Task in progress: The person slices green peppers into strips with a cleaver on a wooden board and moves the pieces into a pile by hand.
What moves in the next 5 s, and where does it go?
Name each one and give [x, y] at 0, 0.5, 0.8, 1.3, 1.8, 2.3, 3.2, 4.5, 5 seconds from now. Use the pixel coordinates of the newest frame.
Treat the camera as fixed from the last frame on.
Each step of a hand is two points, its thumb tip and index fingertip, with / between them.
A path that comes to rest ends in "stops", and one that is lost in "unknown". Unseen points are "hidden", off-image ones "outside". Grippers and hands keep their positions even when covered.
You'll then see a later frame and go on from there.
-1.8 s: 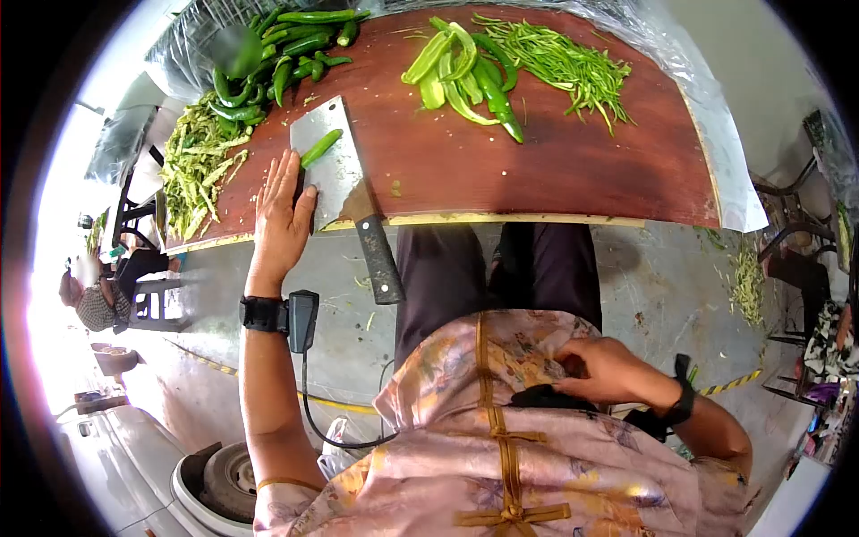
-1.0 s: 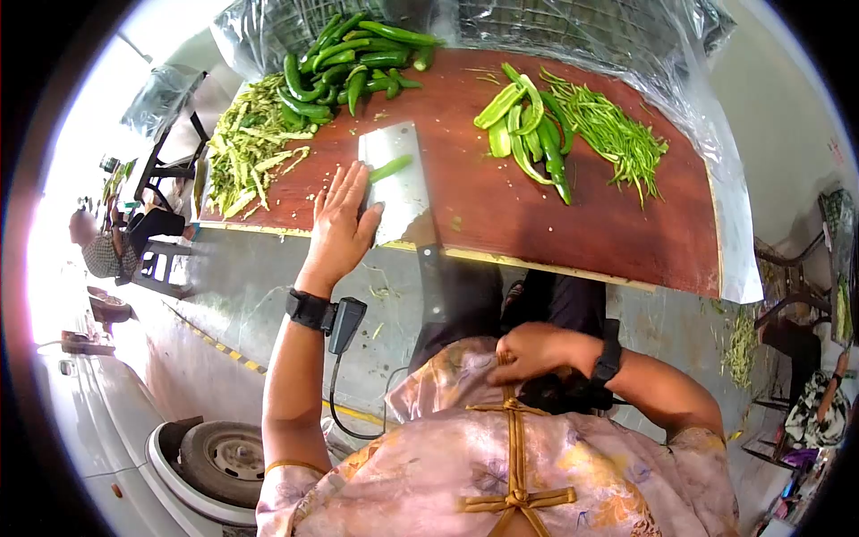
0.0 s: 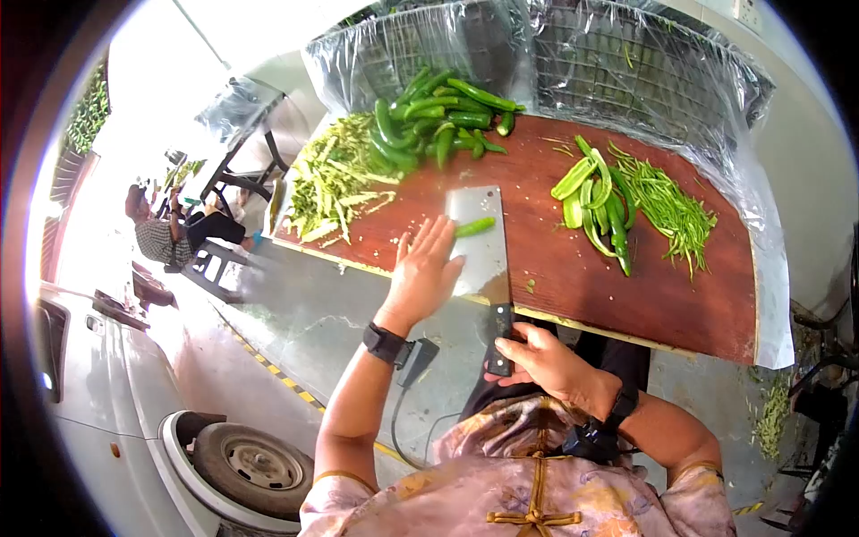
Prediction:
steel cleaver with black handle: [483, 258] [482, 260] [478, 262] [442, 243] [449, 234] [486, 232] [486, 256] [454, 260] [450, 254]
green pepper, later a pepper half: [471, 228] [465, 231] [465, 230] [455, 232] [433, 183] [396, 227] [381, 245] [377, 232] [381, 243]
long green pepper half: hidden hidden hidden hidden [474, 221] [447, 229] [473, 187] stops
left hand: [457, 257]/[448, 217] [438, 260]/[435, 225] [445, 263]/[435, 225] [437, 250]/[435, 220] [419, 209]/[423, 199] [392, 245]/[390, 237] [413, 274]/[406, 263] [384, 252]/[383, 229] [421, 294]/[412, 271]
right hand: [496, 339]/[487, 335] [503, 320]/[505, 323] [494, 327]/[497, 331] [448, 303]/[457, 308] [461, 286]/[465, 289] [550, 306]/[544, 265] [548, 322]/[506, 307] [496, 329]/[467, 310] [487, 319]/[463, 296]

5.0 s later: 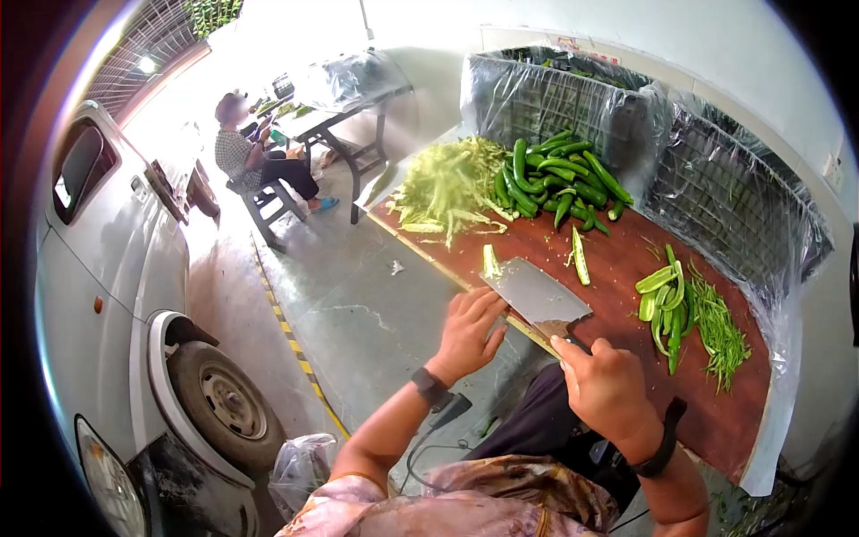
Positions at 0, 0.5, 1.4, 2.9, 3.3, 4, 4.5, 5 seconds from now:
steel cleaver with black handle: [542, 301] [545, 314] [507, 216] [564, 319] [536, 280] [605, 233] [688, 267] [610, 288]
green pepper, later a pepper half: [490, 264] [493, 267] [491, 267] [508, 270] [500, 285] [519, 273] [642, 332] [642, 332]
long green pepper half: [580, 256] [580, 256] [580, 256] [580, 256] [580, 256] [580, 256] [582, 271] [514, 269]
left hand: [503, 324]/[507, 300] [505, 319]/[506, 303] [501, 314]/[507, 293] [512, 312]/[507, 304] [508, 307]/[507, 298] [511, 281]/[512, 278] [578, 272]/[595, 258] [506, 249]/[500, 248]
right hand: [567, 365]/[557, 338] [575, 387]/[560, 360] [533, 262]/[530, 241] [583, 392]/[581, 367] [555, 340]/[550, 317] [635, 307]/[635, 283] [696, 364]/[708, 340] [629, 367]/[634, 343]

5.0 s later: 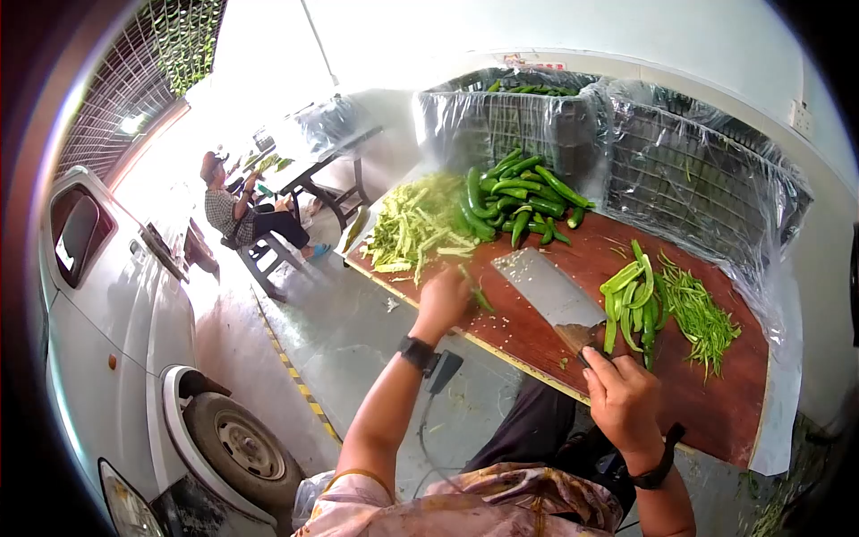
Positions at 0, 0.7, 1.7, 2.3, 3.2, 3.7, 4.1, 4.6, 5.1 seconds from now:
steel cleaver with black handle: [554, 298] [540, 317] [526, 321] [521, 324] [509, 321] [499, 299] [464, 250] [515, 265] [531, 305]
left hand: [465, 275]/[461, 275] [484, 327]/[483, 306] [485, 320]/[483, 313] [484, 326]/[481, 321] [484, 327]/[480, 325] [483, 326]/[481, 314] [485, 326]/[481, 313] [467, 294]/[475, 280] [476, 320]/[470, 318]
right hand: [588, 371]/[586, 348] [580, 378]/[573, 356] [568, 382]/[560, 361] [560, 390]/[545, 368] [546, 390]/[531, 365] [526, 362]/[518, 339] [488, 295]/[483, 275] [553, 322]/[547, 301] [564, 366]/[562, 344]

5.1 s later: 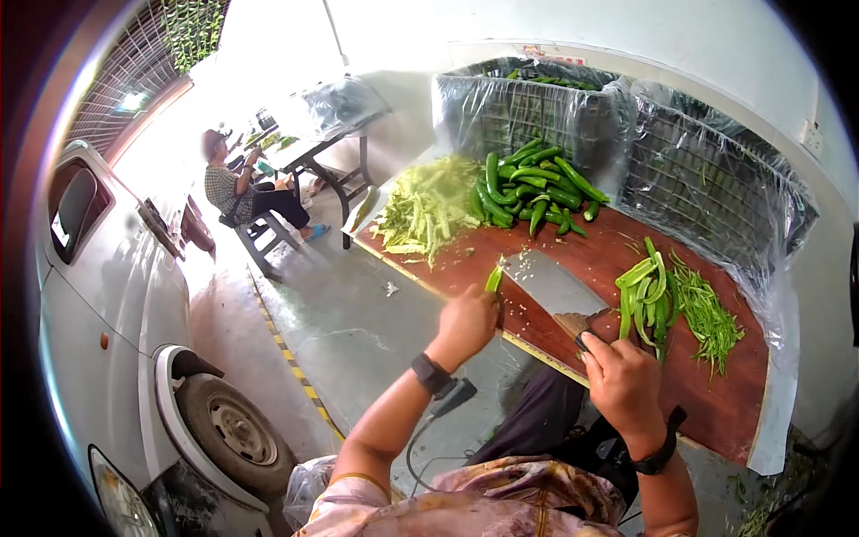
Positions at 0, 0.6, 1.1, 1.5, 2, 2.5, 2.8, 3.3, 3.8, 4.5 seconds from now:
steel cleaver with black handle: [557, 293] [546, 315] [522, 298] [478, 231] [602, 270] [671, 314] [613, 326] [585, 328] [577, 340] [571, 341]
long green pepper half: [494, 279] [491, 277] [484, 279] [491, 287] [520, 275] [629, 321] stops
whole green pepper: [537, 216] [537, 216] [537, 216] [537, 216] [537, 216] [541, 205] [536, 211] [482, 257] [524, 291] [527, 290]
left hand: [493, 306]/[486, 304] [492, 317]/[497, 311] [500, 326]/[501, 313] [492, 324]/[500, 304] [525, 286]/[526, 280] [557, 229]/[560, 220] [549, 240]/[552, 225] [452, 272]/[460, 268] [512, 303]/[520, 280] [519, 312]/[525, 280]
right hand: [587, 355]/[586, 334] [572, 373]/[570, 351] [539, 364]/[537, 344] [505, 288]/[502, 267] [637, 349]/[640, 329] [693, 402]/[701, 382] [657, 404]/[661, 387] [615, 391]/[608, 377] [602, 396]/[591, 395] [586, 394]/[571, 403]

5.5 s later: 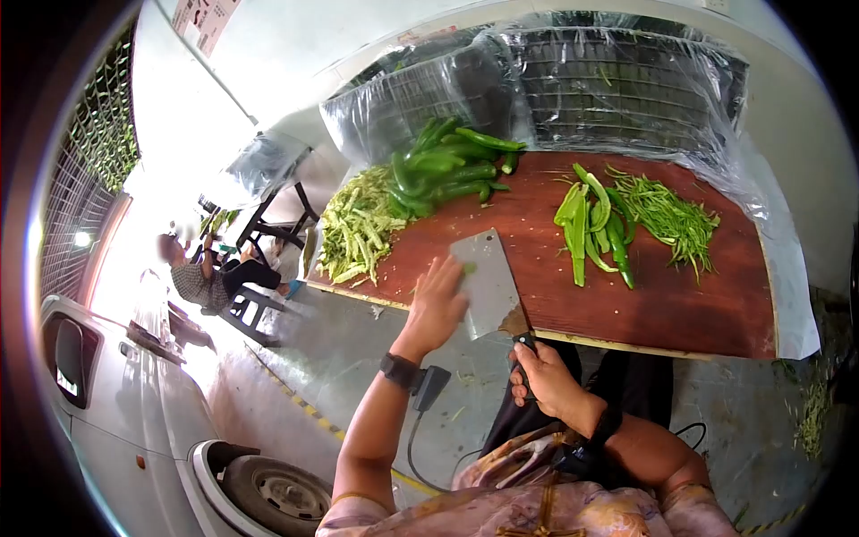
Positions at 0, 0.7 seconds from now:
steel cleaver with black handle: [493, 291] [473, 294]
left hand: [461, 291]/[457, 257] [449, 299]/[432, 263]

